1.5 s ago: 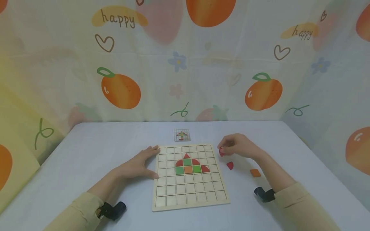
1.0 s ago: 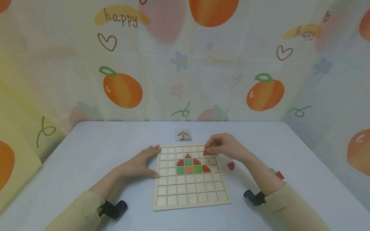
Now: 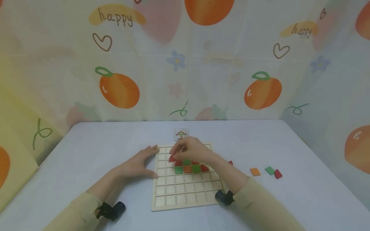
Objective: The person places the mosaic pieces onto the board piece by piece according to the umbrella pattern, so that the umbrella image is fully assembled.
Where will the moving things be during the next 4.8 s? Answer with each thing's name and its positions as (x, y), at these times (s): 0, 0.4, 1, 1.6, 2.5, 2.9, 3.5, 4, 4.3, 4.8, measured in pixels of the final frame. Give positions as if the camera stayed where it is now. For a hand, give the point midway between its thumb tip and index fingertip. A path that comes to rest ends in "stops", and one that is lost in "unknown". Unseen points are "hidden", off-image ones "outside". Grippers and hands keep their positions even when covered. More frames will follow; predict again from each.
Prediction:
red quarter-circle mosaic piece: (172, 158) (169, 166) (170, 171) stops
right hand: (169, 156) (166, 163) (167, 167) (167, 167) (173, 156) (187, 152) (218, 152) (244, 156) (257, 161) (265, 168)

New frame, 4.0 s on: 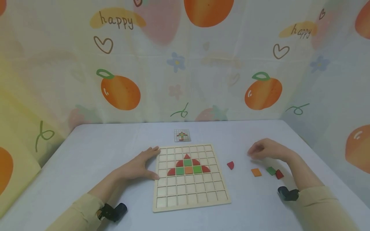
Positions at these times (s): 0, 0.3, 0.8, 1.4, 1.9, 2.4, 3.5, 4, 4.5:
green square mosaic piece: (271, 171) (271, 171) (271, 171) (270, 169) (266, 164) (256, 157) (221, 154) (207, 161) (195, 170)
right hand: (245, 156) (258, 161) (266, 168) (264, 169) (262, 165) (252, 156) (218, 152) (203, 158) (191, 167)

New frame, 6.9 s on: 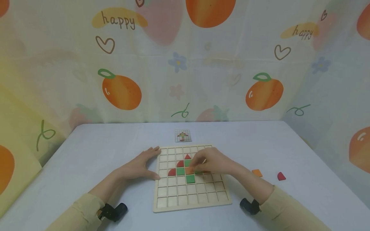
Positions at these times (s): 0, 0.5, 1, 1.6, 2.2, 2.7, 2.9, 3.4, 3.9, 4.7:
orange square mosaic piece: (257, 173) (257, 173) (257, 173) (257, 173) (257, 173) (257, 173) (257, 173) (257, 173) (254, 170) (240, 161)
right hand: (189, 168) (206, 161) (226, 156) (242, 161) (247, 170) (249, 172) (250, 173) (250, 173) (248, 170) (235, 159)

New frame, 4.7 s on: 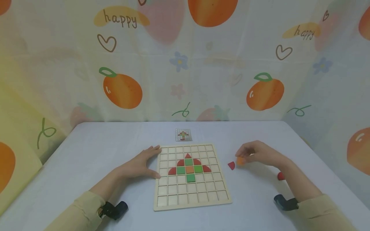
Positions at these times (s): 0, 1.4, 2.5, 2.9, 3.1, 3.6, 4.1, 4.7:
orange square mosaic piece: (241, 161) (196, 181) (192, 187) stops
right hand: (235, 159) (192, 177) (187, 185) (187, 183) (187, 182) (189, 177) (198, 166) (220, 153)

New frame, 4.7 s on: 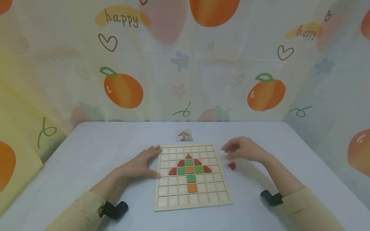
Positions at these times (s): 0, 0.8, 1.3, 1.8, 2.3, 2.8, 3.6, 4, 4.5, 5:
red quarter-circle mosaic piece: (232, 166) (232, 166) (232, 166) (233, 166) (232, 164) (220, 163) (197, 186) (193, 197) stops
right hand: (221, 153) (227, 163) (228, 165) (229, 166) (228, 163) (216, 162) (194, 182) (190, 192) stops

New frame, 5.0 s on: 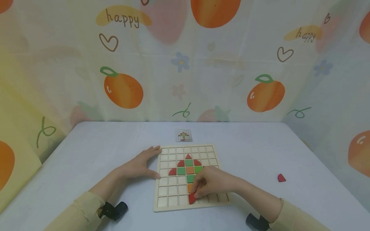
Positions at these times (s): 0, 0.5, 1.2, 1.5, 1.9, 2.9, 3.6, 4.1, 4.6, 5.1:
red quarter-circle mosaic piece: (282, 178) (282, 178) (282, 178) (282, 178) (282, 178) (282, 179) (279, 177) (277, 174) (269, 170) (257, 167)
right hand: (190, 195) (191, 194) (209, 174) (220, 166) (235, 160) (274, 174) (274, 176) (271, 174) (264, 171) (251, 168)

